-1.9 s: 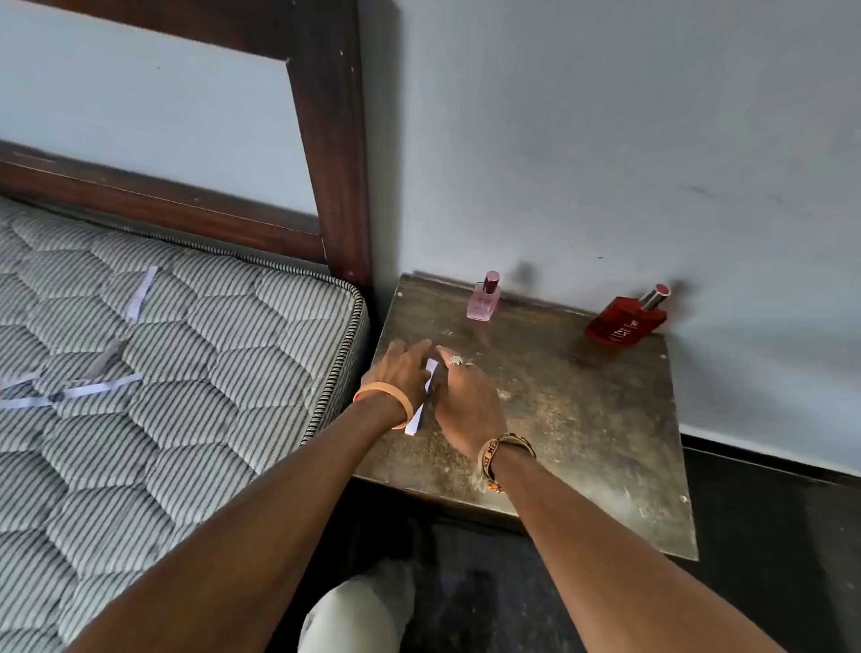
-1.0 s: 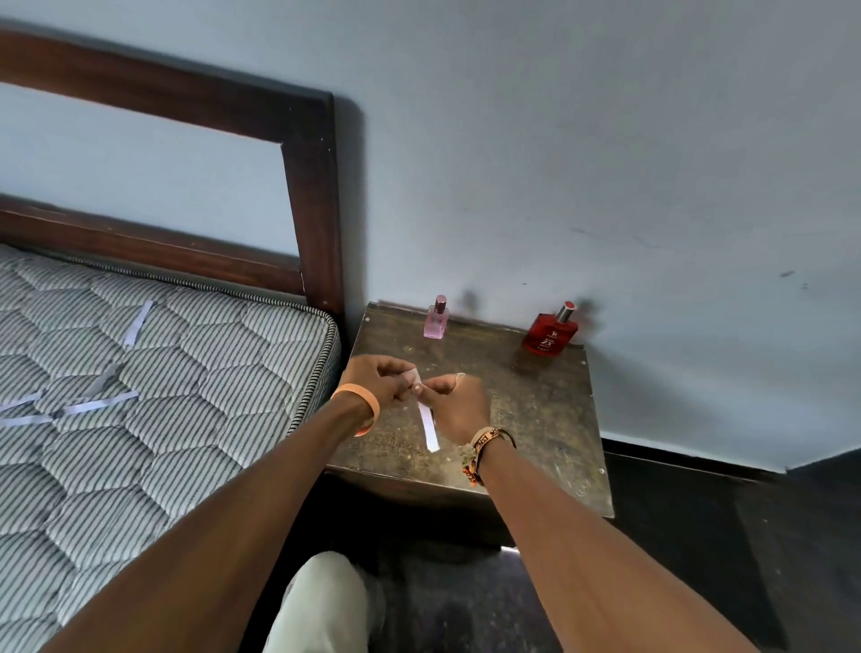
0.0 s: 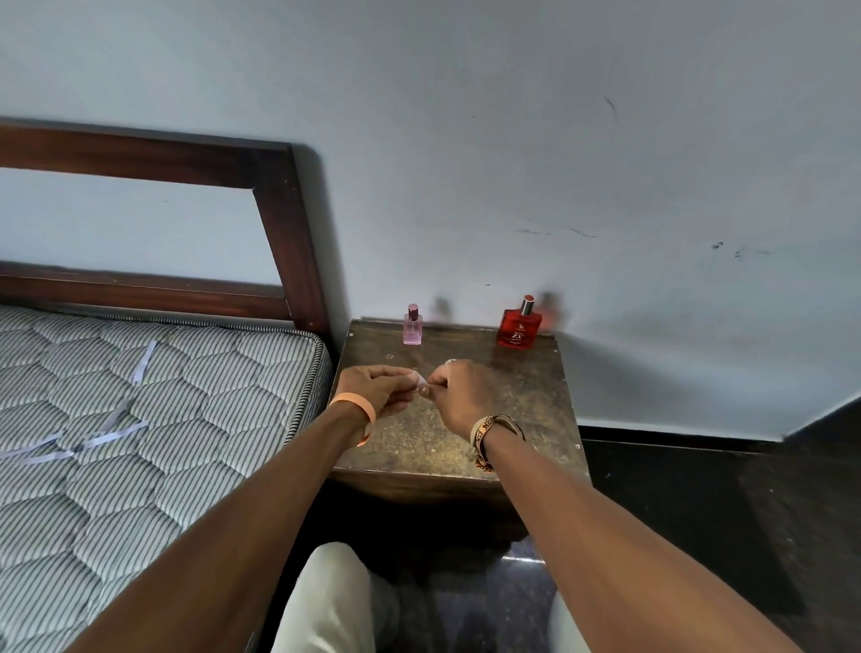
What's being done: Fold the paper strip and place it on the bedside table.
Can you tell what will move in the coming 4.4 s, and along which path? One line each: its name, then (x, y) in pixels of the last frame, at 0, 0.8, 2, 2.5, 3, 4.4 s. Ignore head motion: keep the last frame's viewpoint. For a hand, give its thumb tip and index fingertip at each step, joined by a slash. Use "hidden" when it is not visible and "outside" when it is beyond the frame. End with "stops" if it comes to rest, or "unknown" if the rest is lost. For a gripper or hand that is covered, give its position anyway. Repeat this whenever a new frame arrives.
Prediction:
white paper strip: (421, 382) (403, 374) (394, 380) (405, 372) (404, 381) hidden
white paper strip: (421, 382) (404, 375) (394, 380) (411, 369) (404, 381) hidden
left hand: (416, 380)/(414, 378) (382, 367)/(379, 366) (374, 374)/(372, 374) (373, 391)/(377, 378) (379, 380)/(381, 375) (389, 395)/(393, 392)
right hand: (424, 387)/(428, 402) (409, 381)/(414, 390) (407, 384)/(415, 386) (356, 407)/(356, 401) (410, 357)/(394, 378) (390, 387)/(399, 408)

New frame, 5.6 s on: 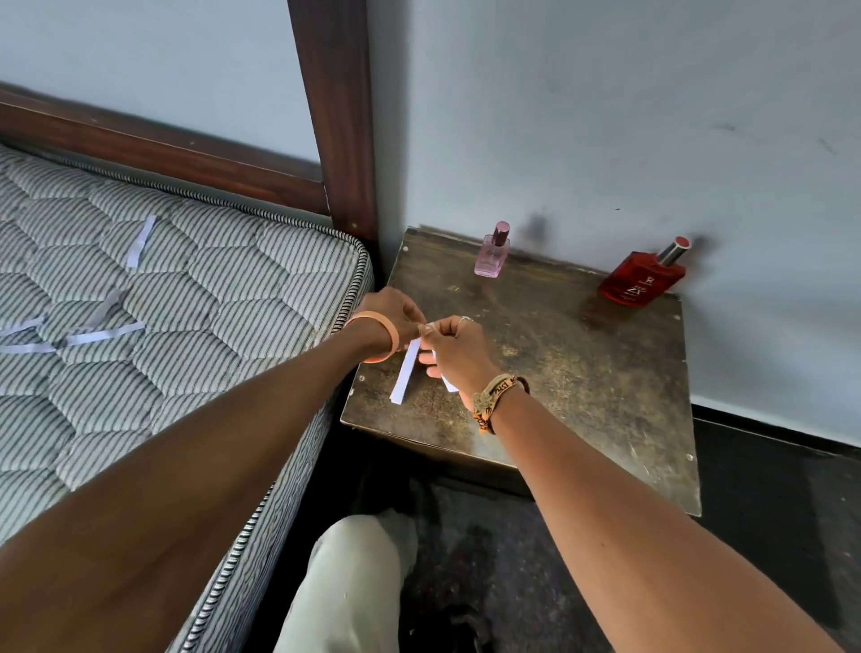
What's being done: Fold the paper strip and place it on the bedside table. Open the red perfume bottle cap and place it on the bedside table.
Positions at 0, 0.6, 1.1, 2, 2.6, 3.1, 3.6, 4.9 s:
white paper strip: (447, 381) (482, 389) (578, 442) (614, 436) stops
red perfume bottle: (639, 279) (639, 279) (639, 279) (639, 279) (639, 279) (639, 279) (638, 293) (694, 400)
silver perfume cap with red top: (674, 250) (674, 250) (674, 250) (674, 250) (674, 250) (674, 250) (666, 264) (732, 380)
left hand: (425, 328)/(423, 329) (480, 343)/(479, 336) (595, 392)/(588, 366) (631, 406)/(631, 395) (602, 373)/(601, 358) (632, 279)/(629, 236) (623, 284)/(637, 260) (704, 393)/(725, 360)
right hand: (425, 327)/(425, 336) (477, 352)/(471, 348) (577, 412)/(602, 383) (613, 418)/(632, 409) (662, 413)/(683, 397) (657, 297)/(698, 254) (651, 296)/(663, 272) (682, 406)/(705, 384)

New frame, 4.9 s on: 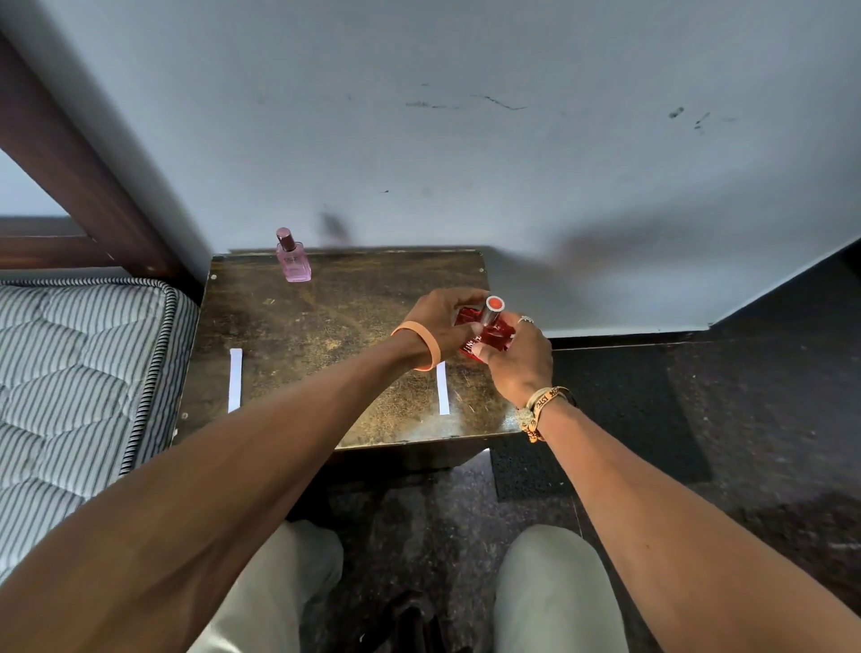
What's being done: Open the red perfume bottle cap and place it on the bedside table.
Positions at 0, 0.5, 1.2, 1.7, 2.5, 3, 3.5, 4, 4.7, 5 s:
left hand: (476, 328)/(488, 295) (496, 316)/(497, 296) (493, 330)/(505, 286) (495, 325)/(492, 300) (497, 328)/(493, 297) (491, 325)/(502, 292) (494, 329)/(489, 303) (487, 325)/(498, 291) (487, 324)/(496, 294) (494, 325)/(490, 300)

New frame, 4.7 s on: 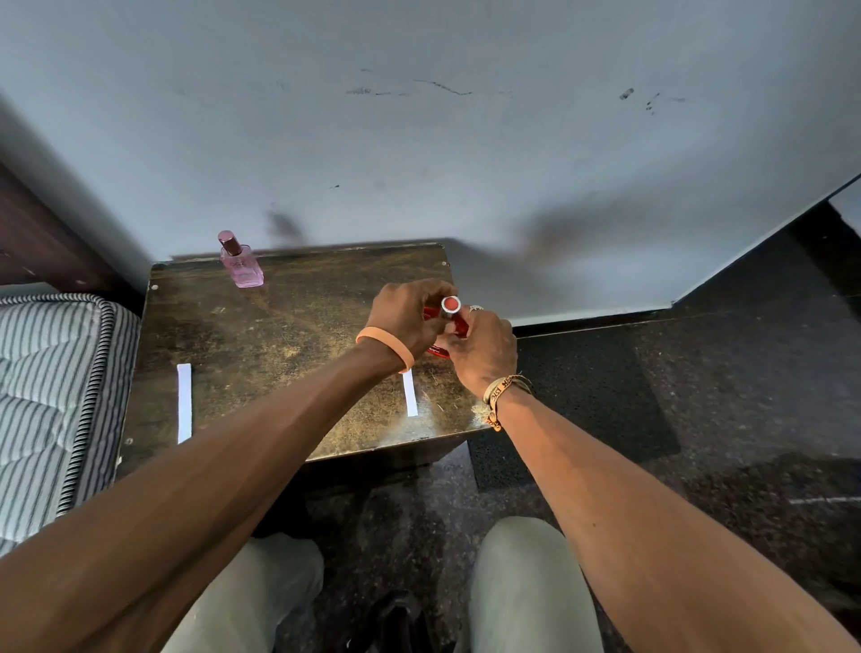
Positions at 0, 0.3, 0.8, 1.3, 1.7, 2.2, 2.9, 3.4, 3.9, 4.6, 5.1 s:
left hand: (449, 321)/(456, 290) (456, 323)/(451, 296) (454, 328)/(457, 284) (442, 324)/(455, 298) (445, 323)/(458, 296) (447, 325)/(446, 300) (449, 321)/(441, 301) (446, 319)/(459, 285) (436, 320)/(453, 289) (441, 320)/(464, 292) (446, 321)/(451, 293)

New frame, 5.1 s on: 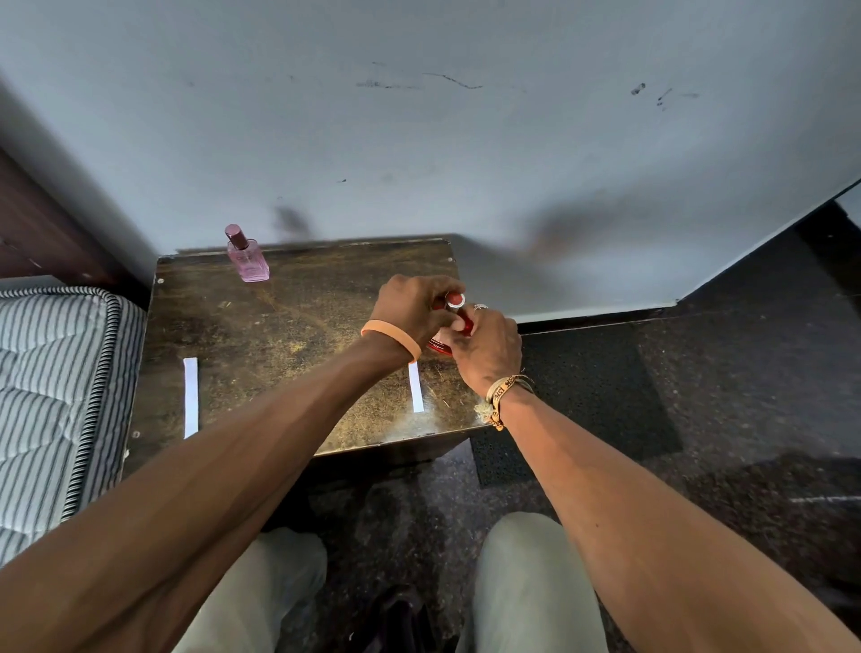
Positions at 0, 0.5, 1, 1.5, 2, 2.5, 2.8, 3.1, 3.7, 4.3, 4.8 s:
silver perfume cap with red top: (455, 302) (456, 299) (455, 304) (454, 300) (452, 304) (452, 302) (451, 302) (452, 300) (456, 279) (428, 286) (381, 257)
left hand: (453, 317)/(459, 290) (456, 323)/(451, 284) (452, 313)/(454, 289) (468, 316)/(455, 287) (446, 316)/(456, 291) (448, 320)/(463, 281) (452, 315)/(456, 293) (457, 314)/(457, 284) (473, 293)/(460, 272) (437, 306)/(438, 267) (396, 282)/(390, 250)
right hand: (440, 324)/(448, 321) (437, 325)/(449, 315) (439, 325)/(450, 320) (437, 325)/(444, 316) (440, 322)/(447, 317) (440, 321)/(448, 311) (441, 325)/(449, 319) (441, 326)/(448, 319) (435, 327)/(450, 312) (429, 337)/(449, 302) (409, 272)/(383, 252)

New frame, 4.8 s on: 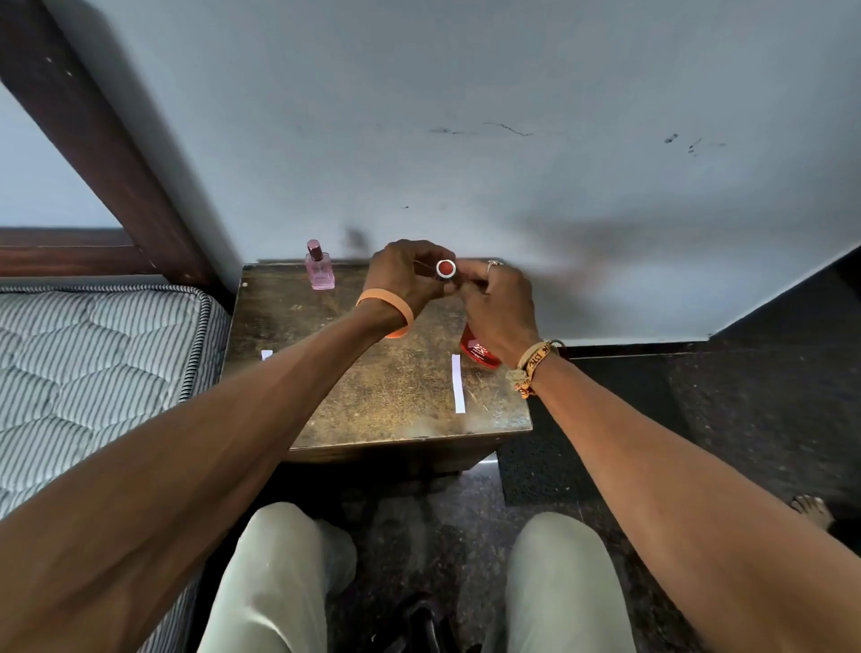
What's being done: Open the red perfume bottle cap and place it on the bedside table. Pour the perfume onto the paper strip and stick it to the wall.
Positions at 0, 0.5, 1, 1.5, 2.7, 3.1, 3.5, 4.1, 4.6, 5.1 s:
white paper strip: (457, 384) (457, 384) (457, 384) hidden (435, 370) (415, 345) (437, 347) (450, 347) (420, 334) (419, 334)
red perfume bottle: (479, 349) (479, 349) (479, 349) (479, 349) (479, 349) (481, 333) (486, 339) (471, 328) (458, 347) (452, 350)
silver perfume cap with red top: (445, 269) (352, 325) (348, 343) (349, 343) (349, 343) (349, 343) (349, 343) (349, 343) hidden hidden
left hand: (454, 291)/(450, 265) (362, 344)/(358, 326) (355, 356)/(351, 333) (413, 344)/(419, 334) (435, 354)/(431, 351) (417, 316)/(418, 319) (438, 321)/(437, 322) (453, 318)/(456, 318) (416, 308)/(429, 313) (414, 308)/(425, 313)
right hand: (466, 284)/(445, 266) (370, 331)/(352, 325) (371, 355)/(348, 347) (453, 355)/(442, 340) (428, 369)/(438, 353) (452, 328)/(480, 303) (473, 354)/(501, 322) (444, 334)/(477, 315) (437, 362)/(448, 299) (438, 365)/(456, 331)

